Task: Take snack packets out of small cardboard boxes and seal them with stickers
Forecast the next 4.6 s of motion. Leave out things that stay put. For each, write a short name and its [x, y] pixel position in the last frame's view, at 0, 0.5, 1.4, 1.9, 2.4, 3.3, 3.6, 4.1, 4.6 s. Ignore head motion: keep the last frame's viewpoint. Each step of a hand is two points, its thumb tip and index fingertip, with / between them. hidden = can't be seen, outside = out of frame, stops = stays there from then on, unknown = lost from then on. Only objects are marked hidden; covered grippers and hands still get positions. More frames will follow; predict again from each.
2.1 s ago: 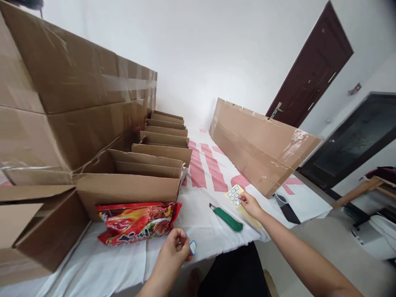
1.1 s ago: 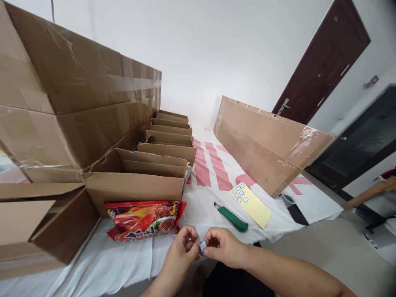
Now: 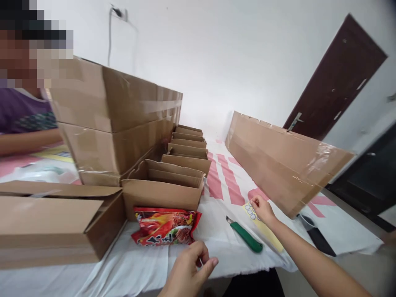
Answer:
red snack packet: [166, 227] [166, 227] [176, 195] [166, 196] stops
small taped cardboard box: [59, 223] [59, 223] [59, 223] [59, 223] [116, 240] [200, 240] [201, 240] [199, 244] [198, 245]
green utility knife: [245, 235] [245, 235] [245, 235] [245, 235] [245, 235] [246, 236] [246, 210] [188, 219] [228, 224]
left hand: [213, 257]/[205, 266] [147, 247]/[148, 239] [165, 225]/[164, 203] [95, 259]/[106, 250] [49, 276]/[21, 282] [165, 229]/[173, 222] [165, 229]/[173, 219] [164, 228]/[170, 216] [165, 228]/[171, 215]
right hand: [250, 202]/[250, 204] [183, 257]/[182, 243] [189, 212]/[187, 206] [100, 251]/[133, 195] [144, 266]/[165, 200] [243, 239]/[238, 227] [249, 210]/[245, 203] [200, 221]/[187, 217] [237, 225]/[224, 225]

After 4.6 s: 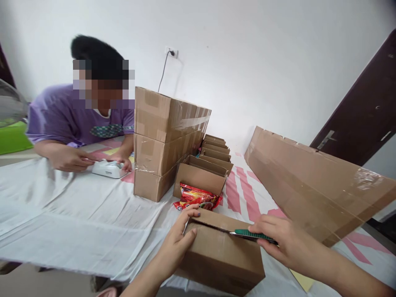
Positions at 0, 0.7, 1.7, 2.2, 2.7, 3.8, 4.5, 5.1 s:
small taped cardboard box: [220, 252] [223, 245] [220, 245] [219, 245] [220, 245] [217, 243] stops
green utility knife: [252, 236] [276, 245] [276, 270] stops
left hand: [196, 226]/[200, 216] [198, 227]/[200, 207] [197, 228]/[198, 210] [197, 228]/[200, 221] [198, 229]/[200, 216] stops
right hand: [261, 239]/[248, 237] [276, 251]/[272, 237] [230, 219]/[226, 222] [229, 214]/[230, 219] [235, 223]/[228, 224] [225, 245]/[228, 248] [225, 243]/[228, 247] [228, 245]/[225, 252]

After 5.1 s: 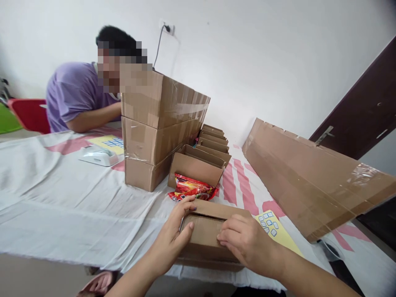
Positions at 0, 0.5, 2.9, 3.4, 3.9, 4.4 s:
small taped cardboard box: [210, 235] [218, 233] hidden hidden [226, 235] [215, 224]
blue-edged white sticker: hidden hidden [183, 213] [183, 215] [182, 212] [153, 223]
left hand: [192, 220]/[196, 209] [192, 220]/[196, 208] [186, 237]/[184, 220] [185, 239]/[183, 221] [185, 235]/[183, 221] [157, 228]/[150, 222]
right hand: [223, 238]/[220, 244] [247, 209]/[245, 214] unknown

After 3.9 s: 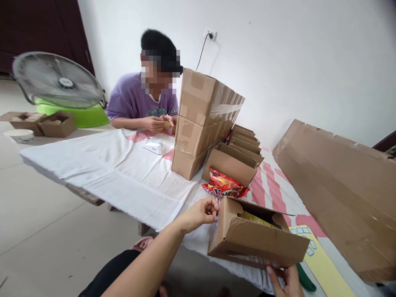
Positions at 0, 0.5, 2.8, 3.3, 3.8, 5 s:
small taped cardboard box: [257, 235] [247, 222] stops
blue-edged white sticker: [217, 203] [202, 204] hidden hidden [213, 290] outside
left hand: [220, 224]/[217, 211] [205, 209]/[199, 203] outside/[188, 291] outside/[190, 296] [207, 289]/outside outside/[285, 295]
right hand: [271, 265]/[275, 257] [264, 255]/[265, 248] unknown

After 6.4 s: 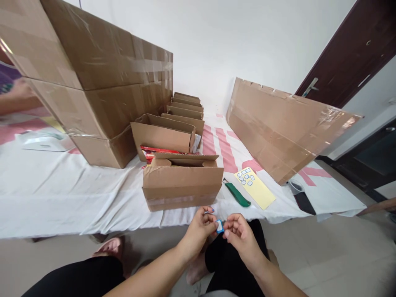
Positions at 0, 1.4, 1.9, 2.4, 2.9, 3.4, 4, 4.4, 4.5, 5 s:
blue-edged white sticker: [220, 226] [224, 223] [223, 224] [223, 226] [251, 188] [248, 187] [249, 187] hidden hidden hidden
blue-edged white sticker: hidden hidden hidden hidden hidden hidden [227, 225] [245, 192] [254, 185] [253, 186]
left hand: [222, 221]/[212, 212] [217, 232]/[226, 237] [218, 229]/[223, 233] [214, 224]/[216, 222] [212, 221]/[214, 220] [215, 225]/[218, 226] [215, 232]/[225, 235] [218, 237]/[228, 239] stops
right hand: [224, 232]/[228, 222] [223, 230]/[234, 226] [222, 228]/[230, 225] [224, 230]/[228, 224] [249, 187]/[251, 189] [247, 182]/[248, 182] [230, 212]/[232, 228] [244, 194]/[246, 199] [251, 185]/[252, 188] unknown

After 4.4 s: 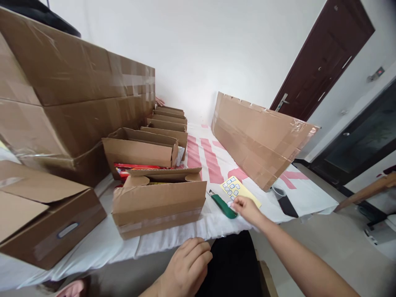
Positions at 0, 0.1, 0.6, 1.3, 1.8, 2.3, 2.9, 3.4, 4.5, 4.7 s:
blue-edged white sticker: [230, 204] [240, 195] stops
left hand: [203, 259]/[214, 259] [202, 259]/[213, 259] [202, 258]/[213, 259] [205, 258]/[206, 268] [205, 259]/[206, 267] [207, 262]/[206, 269] [207, 262]/[205, 270] [204, 261]/[209, 266] [206, 241]/[206, 240] [205, 241]/[206, 242]
right hand: [230, 205]/[233, 210] [237, 195]/[239, 198] unknown

